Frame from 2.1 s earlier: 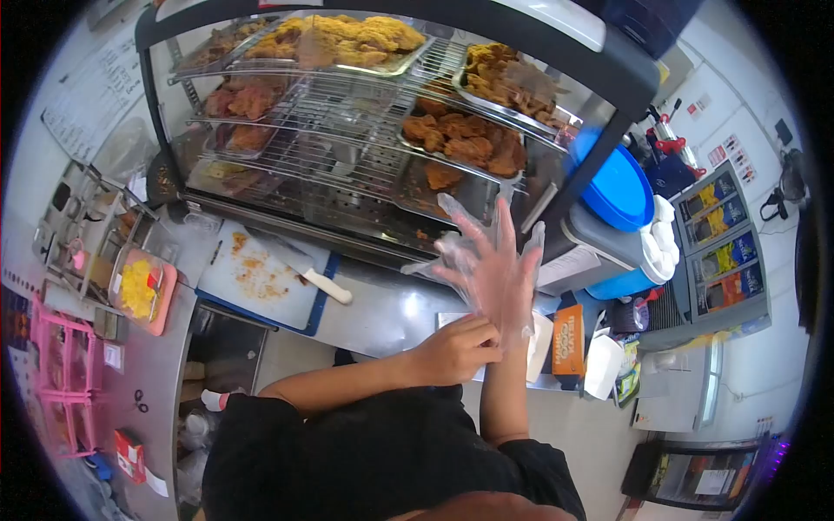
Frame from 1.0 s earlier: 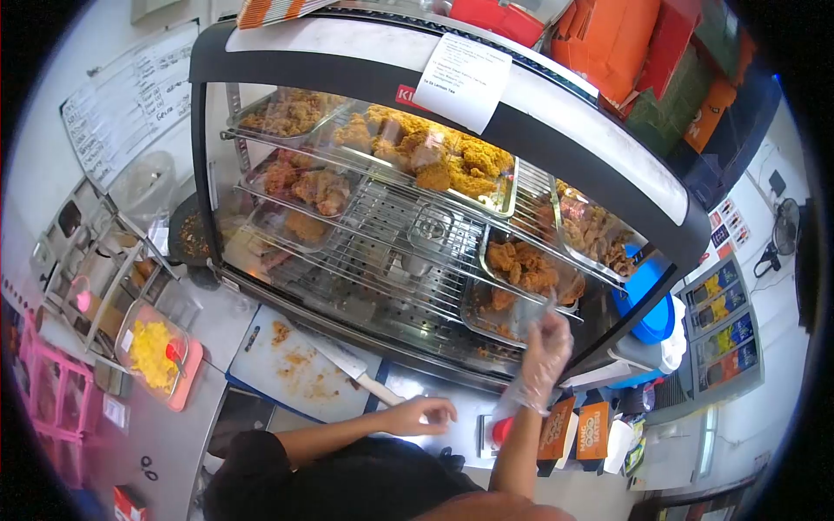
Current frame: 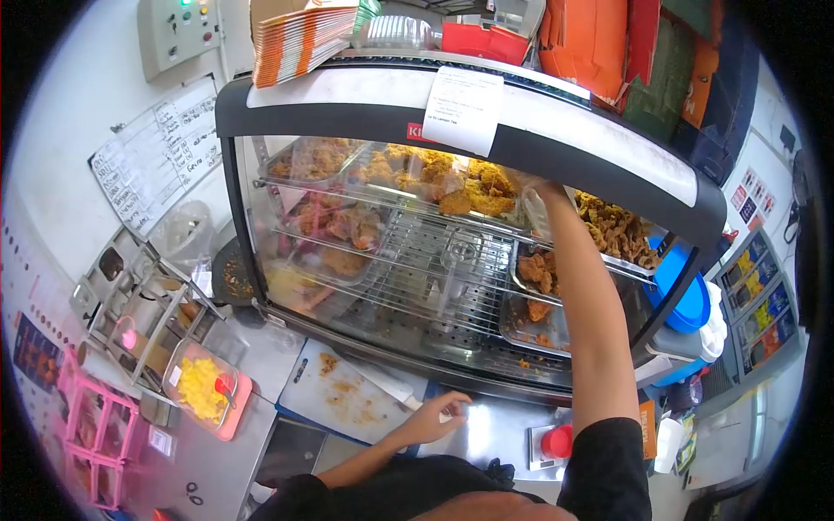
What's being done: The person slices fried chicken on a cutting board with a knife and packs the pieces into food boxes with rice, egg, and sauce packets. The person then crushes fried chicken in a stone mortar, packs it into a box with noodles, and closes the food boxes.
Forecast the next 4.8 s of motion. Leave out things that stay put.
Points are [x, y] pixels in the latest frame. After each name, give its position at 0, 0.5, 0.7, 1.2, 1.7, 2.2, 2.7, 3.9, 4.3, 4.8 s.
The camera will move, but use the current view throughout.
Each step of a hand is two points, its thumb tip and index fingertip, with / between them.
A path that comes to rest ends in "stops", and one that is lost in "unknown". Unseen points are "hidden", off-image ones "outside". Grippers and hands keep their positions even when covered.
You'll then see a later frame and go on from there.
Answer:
white-handled kitchen knife: [388, 386] [388, 386] [388, 386] [388, 386] [388, 386] [389, 382] [380, 405] [384, 398] [391, 394] [374, 409]
golden breaded chicken fillet: hidden [514, 175] [522, 177] [495, 385] [421, 425] [343, 399] [369, 405] stops
left hand: [464, 419]/[470, 404] [446, 428]/[447, 415] [453, 443]/[455, 429] [444, 485]/[441, 473] [362, 442]/[361, 431] [332, 415]/[328, 388] [364, 422]/[350, 404] [358, 402]/[359, 368] [363, 396]/[366, 365] [352, 402]/[355, 376]
right hand: [508, 151]/[524, 143] [561, 141]/[551, 140] [564, 177]/[554, 171] [517, 392]/[504, 382] [429, 430]/[430, 419] [408, 409]/[403, 387] [405, 430]/[409, 429] [407, 424]/[407, 418] [409, 417]/[410, 412] [390, 430]/[394, 424]

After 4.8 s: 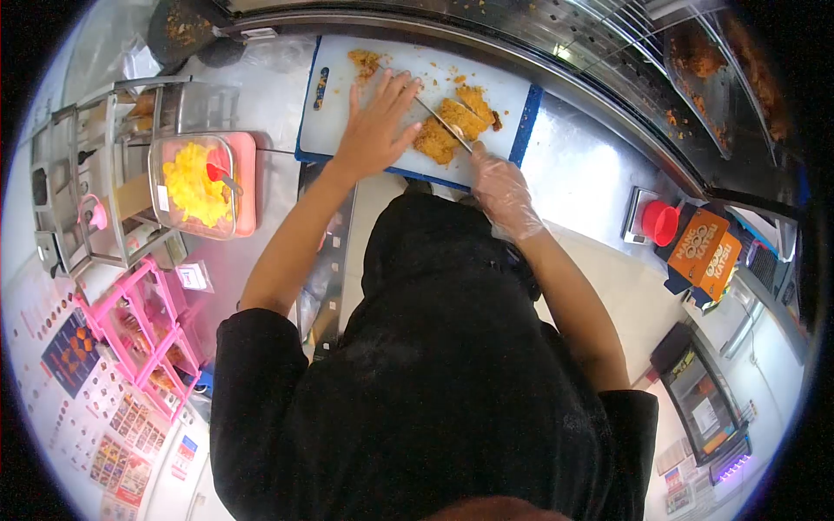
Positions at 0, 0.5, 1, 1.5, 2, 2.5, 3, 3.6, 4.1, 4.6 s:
white-handled kitchen knife: [447, 126] [440, 128] [426, 128] [516, 93] [554, 111] stops
golden breaded chicken fillet: [453, 124] [453, 124] [453, 124] [453, 124] [448, 119] [432, 113] [763, 298] [705, 226] stops
left hand: [418, 124]/[419, 80] [413, 129]/[412, 82] [410, 141]/[395, 84] [408, 168]/[403, 130] [411, 164]/[414, 131] [413, 160]/[408, 131] [527, 182]/[532, 158] [587, 235]/[599, 217] [602, 241]/[613, 224] [603, 236]/[615, 220]
right hand: [480, 164]/[483, 153] [475, 173]/[471, 154] [457, 170]/[457, 160] [553, 125]/[558, 125] [428, 153]/[439, 104] [434, 143]/[448, 108] [761, 302]/[766, 282] [706, 241]/[717, 227] [703, 237]/[708, 226] [709, 246]/[710, 234]

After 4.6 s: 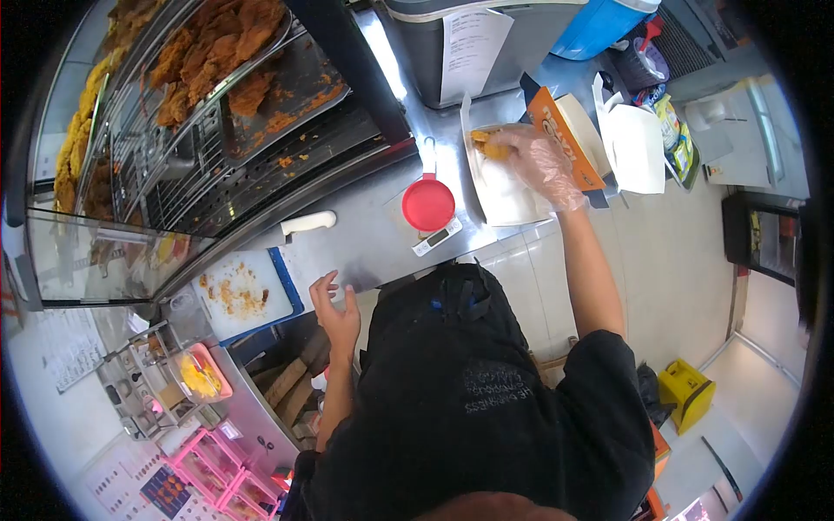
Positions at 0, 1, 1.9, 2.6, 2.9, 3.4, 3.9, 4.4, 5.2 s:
white-handled kitchen knife: [280, 232] [280, 232] [280, 232] [280, 232] [275, 235] [274, 253] [276, 287] [258, 292] [268, 287]
golden breaded chicken fillet: [490, 143] [359, 238] hidden hidden hidden hidden hidden hidden hidden
round fried chicken fillet: hidden hidden [45, 206] [233, 306] [233, 306] [229, 305] [223, 307] [246, 302] [246, 298]
left hand: [348, 289]/[336, 272] [299, 308]/[286, 294] [262, 325]/[248, 318] [251, 342]/[238, 337] [243, 326]/[221, 322] [234, 314]/[219, 313] [229, 317]/[218, 319] [260, 313]/[236, 311] [230, 289]/[217, 275]
right hand: [514, 148]/[500, 137] [291, 74]/[287, 58] [55, 181]/[62, 141] [242, 292]/[245, 278] [277, 247]/[267, 236] [286, 273]/[281, 258] [281, 296]/[288, 288] [265, 306]/[267, 302] [278, 301]/[279, 297]

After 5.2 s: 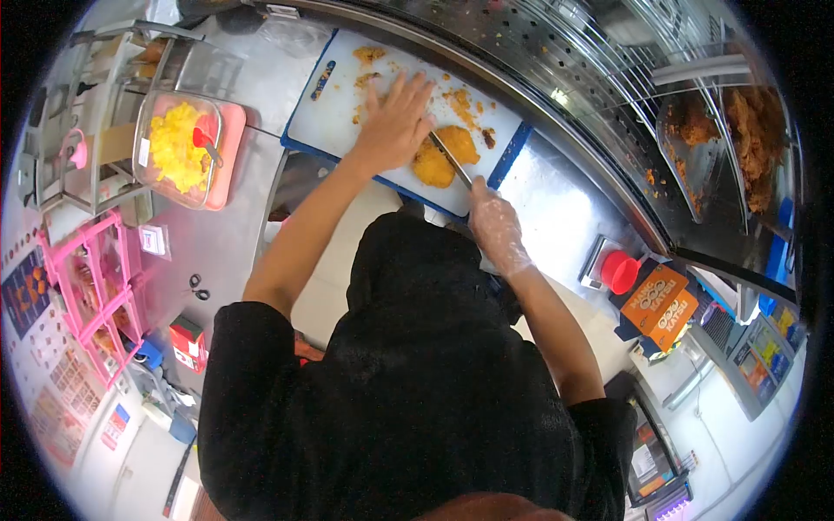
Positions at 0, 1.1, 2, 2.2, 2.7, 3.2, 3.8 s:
white-handled kitchen knife: [451, 158] [429, 158] [473, 148] [469, 142] [501, 140] [511, 158] [511, 158]
round fried chicken fillet: [444, 155] [444, 155] [444, 155] [444, 155] [444, 155] [433, 156] [481, 151]
left hand: [431, 120]/[430, 84] [402, 116]/[406, 83] [446, 107]/[452, 84] [450, 106]/[453, 85] [398, 161]/[400, 131] [397, 185]/[402, 151] [403, 177]/[404, 149]
right hand: [476, 199]/[478, 195] [456, 199]/[453, 180] [503, 194]/[501, 179] [490, 182]/[493, 174] [525, 178]/[533, 174] [431, 177]/[443, 133] [483, 174]/[494, 143]

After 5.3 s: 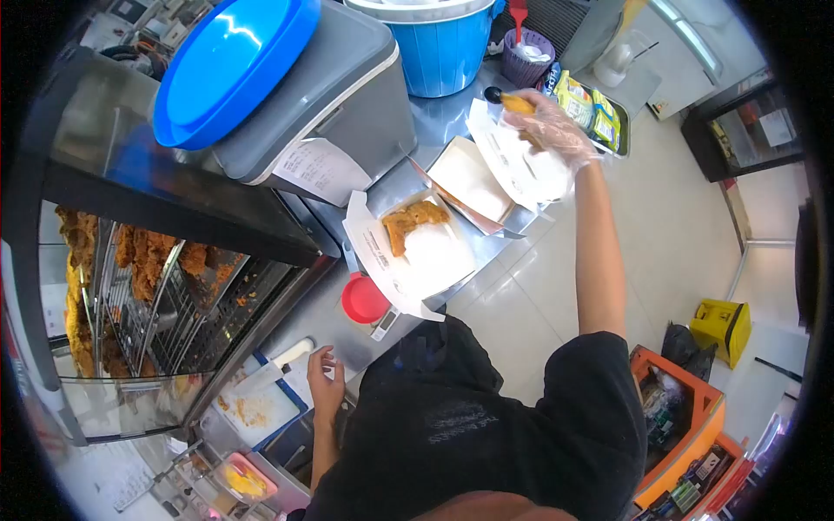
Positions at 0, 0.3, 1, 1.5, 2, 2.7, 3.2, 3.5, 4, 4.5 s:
white-handled kitchen knife: [268, 373] [268, 373] [268, 373] [268, 373] [268, 373] [268, 373] [268, 373] [266, 370] [257, 400] [270, 396]
round fried chicken fillet: [519, 106] [450, 146] [451, 166] hidden hidden hidden hidden hidden hidden hidden
oblong browned fried chicken piece: hidden hidden hidden hidden [83, 374] [186, 413] [244, 419] [248, 416] [255, 409] [258, 404]
left hand: [339, 363]/[331, 348] [345, 355]/[338, 341] [335, 371]/[328, 359] [296, 404]/[288, 395] [264, 432]/[254, 426] [239, 428]/[232, 421] [247, 433]/[234, 423] [261, 430]/[244, 417] [262, 421]/[248, 418] [246, 413]/[230, 402]
right hand: [502, 118]/[507, 106] [433, 156]/[449, 130] [487, 162]/[478, 146] [181, 342]/[176, 330] [77, 383]/[71, 343] [188, 418]/[177, 382] [246, 392]/[237, 376] [287, 374]/[271, 360] [269, 410]/[268, 408] [283, 406]/[280, 403]

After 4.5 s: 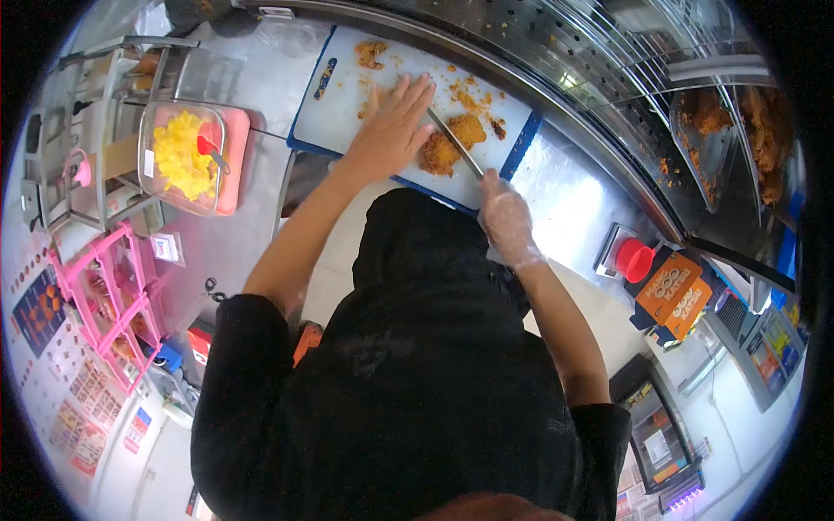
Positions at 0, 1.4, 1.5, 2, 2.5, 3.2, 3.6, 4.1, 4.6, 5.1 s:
white-handled kitchen knife: [457, 146] [442, 133] [463, 126] [482, 137] [495, 118] [544, 152] stops
oblong browned fried chicken piece: [451, 143] [451, 143] [451, 143] [451, 143] [451, 143] [434, 144] [469, 120] [724, 347] [693, 320] [693, 320]
left hand: [427, 127]/[430, 86] [413, 115]/[410, 63] [433, 110]/[431, 59] [435, 116]/[436, 67] [407, 121]/[407, 86] [392, 179]/[397, 141] [408, 160]/[410, 133] [607, 217]/[618, 200] [653, 282]/[662, 272] [662, 282]/[669, 272]
right hand: [487, 192]/[489, 186] [475, 180]/[477, 165] [495, 175]/[497, 163] [513, 172]/[504, 147] [534, 165]/[537, 147] [426, 164]/[431, 134] [471, 149]/[474, 123] [723, 358]/[731, 350] [705, 332]/[708, 328] [688, 321]/[690, 316]

